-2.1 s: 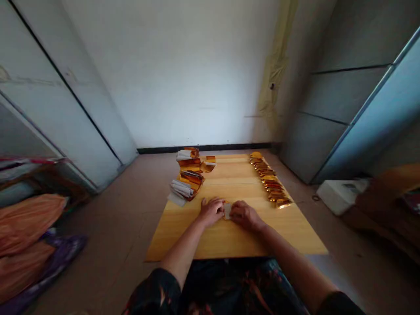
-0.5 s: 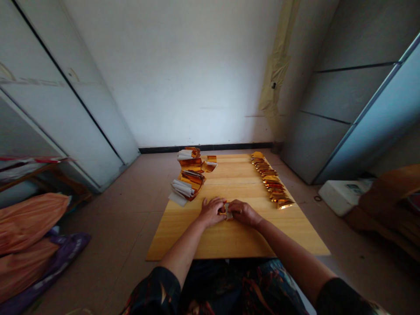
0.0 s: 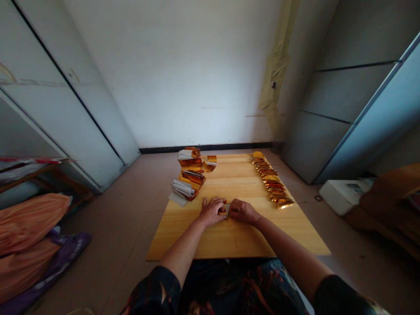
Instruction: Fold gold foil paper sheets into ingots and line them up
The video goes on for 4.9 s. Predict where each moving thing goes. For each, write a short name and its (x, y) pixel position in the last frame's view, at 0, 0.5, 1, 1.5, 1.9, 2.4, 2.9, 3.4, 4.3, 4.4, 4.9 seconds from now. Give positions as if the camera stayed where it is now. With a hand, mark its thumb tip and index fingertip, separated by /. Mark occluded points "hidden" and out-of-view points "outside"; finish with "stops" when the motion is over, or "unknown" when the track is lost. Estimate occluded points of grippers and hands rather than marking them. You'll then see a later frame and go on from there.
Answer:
left hand: (225, 216)/(224, 213) (226, 215)/(227, 204) (225, 216)/(228, 213) (225, 216)/(228, 215) (225, 215)/(227, 215) (225, 211)/(228, 208) (224, 208)/(231, 206) (221, 209)/(224, 208) (222, 205)/(221, 206) stops
right hand: (230, 214)/(229, 215) (230, 212)/(230, 213) (229, 213)/(231, 212) (230, 212)/(233, 212) (229, 214)/(232, 212) (231, 214)/(231, 215) (231, 207)/(233, 209) (231, 210)/(233, 212) (232, 206)/(234, 205) stops

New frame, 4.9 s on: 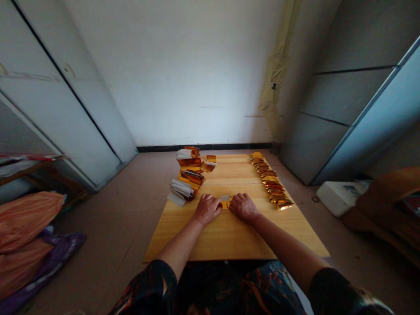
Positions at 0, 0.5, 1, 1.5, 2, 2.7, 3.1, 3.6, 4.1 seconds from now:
left hand: (220, 206)/(220, 204) (219, 208)/(219, 207) (220, 204)/(219, 206) (218, 201)/(220, 202) (218, 198)/(220, 196) (218, 197)/(218, 197) (218, 198)/(221, 198) stops
right hand: (230, 205)/(233, 206) (229, 205)/(233, 205) (228, 207)/(233, 205) (233, 200)/(233, 203) (233, 197)/(234, 200) (232, 197)/(235, 199) (234, 198)/(235, 199) (235, 196)/(234, 197) (229, 198)/(230, 197)

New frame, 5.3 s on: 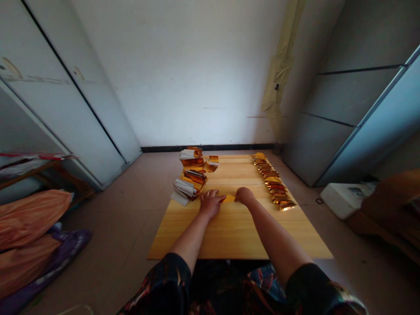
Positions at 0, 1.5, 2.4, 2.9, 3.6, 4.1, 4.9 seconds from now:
right hand: (236, 202)/(236, 198) (240, 199)/(239, 197) (229, 199)/(228, 197) (228, 200)/(228, 197) (226, 201)/(228, 198) (235, 202)/(232, 203) (233, 202)/(233, 203)

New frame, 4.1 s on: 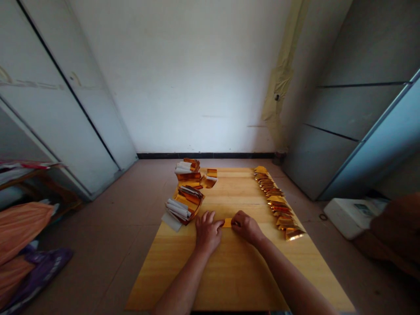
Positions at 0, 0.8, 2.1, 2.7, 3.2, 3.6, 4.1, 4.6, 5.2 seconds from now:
left hand: (218, 227)/(224, 222) (223, 221)/(224, 223) (221, 220)/(221, 218) (222, 221)/(221, 218) (224, 223)/(222, 219) (224, 220)/(224, 218) (221, 220)/(224, 212) (221, 221)/(224, 211) (221, 219)/(222, 209)

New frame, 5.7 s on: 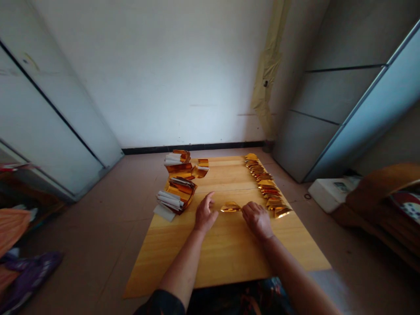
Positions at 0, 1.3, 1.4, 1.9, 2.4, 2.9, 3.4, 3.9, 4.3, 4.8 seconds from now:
gold foil paper sheet: (230, 209) (283, 217) stops
left hand: (214, 211)/(213, 193) (212, 209)/(214, 196) (212, 210)/(214, 196) (212, 210)/(217, 201) (191, 193)/(190, 195) (187, 205)/(183, 199) (186, 205)/(186, 204) (181, 204)/(183, 208) (186, 207)/(181, 204) (184, 206)/(181, 210)
right hand: (245, 208)/(245, 214) (297, 218)/(295, 220) (295, 217)/(294, 219) (291, 212)/(285, 204) (232, 198)/(226, 195) (219, 208)/(218, 213) stops

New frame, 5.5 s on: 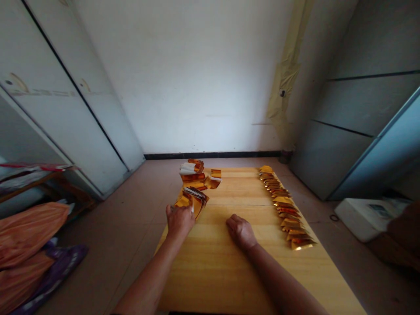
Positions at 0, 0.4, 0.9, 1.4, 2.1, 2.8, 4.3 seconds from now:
gold foil paper sheet: (186, 203) (222, 199) (236, 219) (233, 217) (241, 215) (239, 235) (233, 225)
left hand: (191, 212)/(192, 214) (205, 209)/(208, 209) (218, 222)/(224, 222) (217, 214)/(220, 205) (227, 211)/(230, 202) (224, 242)/(235, 241) (222, 226)/(229, 211)
right hand: (229, 222)/(229, 228) (233, 220)/(229, 219) (247, 232)/(245, 216) (242, 230)/(242, 231) (243, 231)/(237, 219) (254, 233)/(245, 223) (242, 219)/(237, 213)

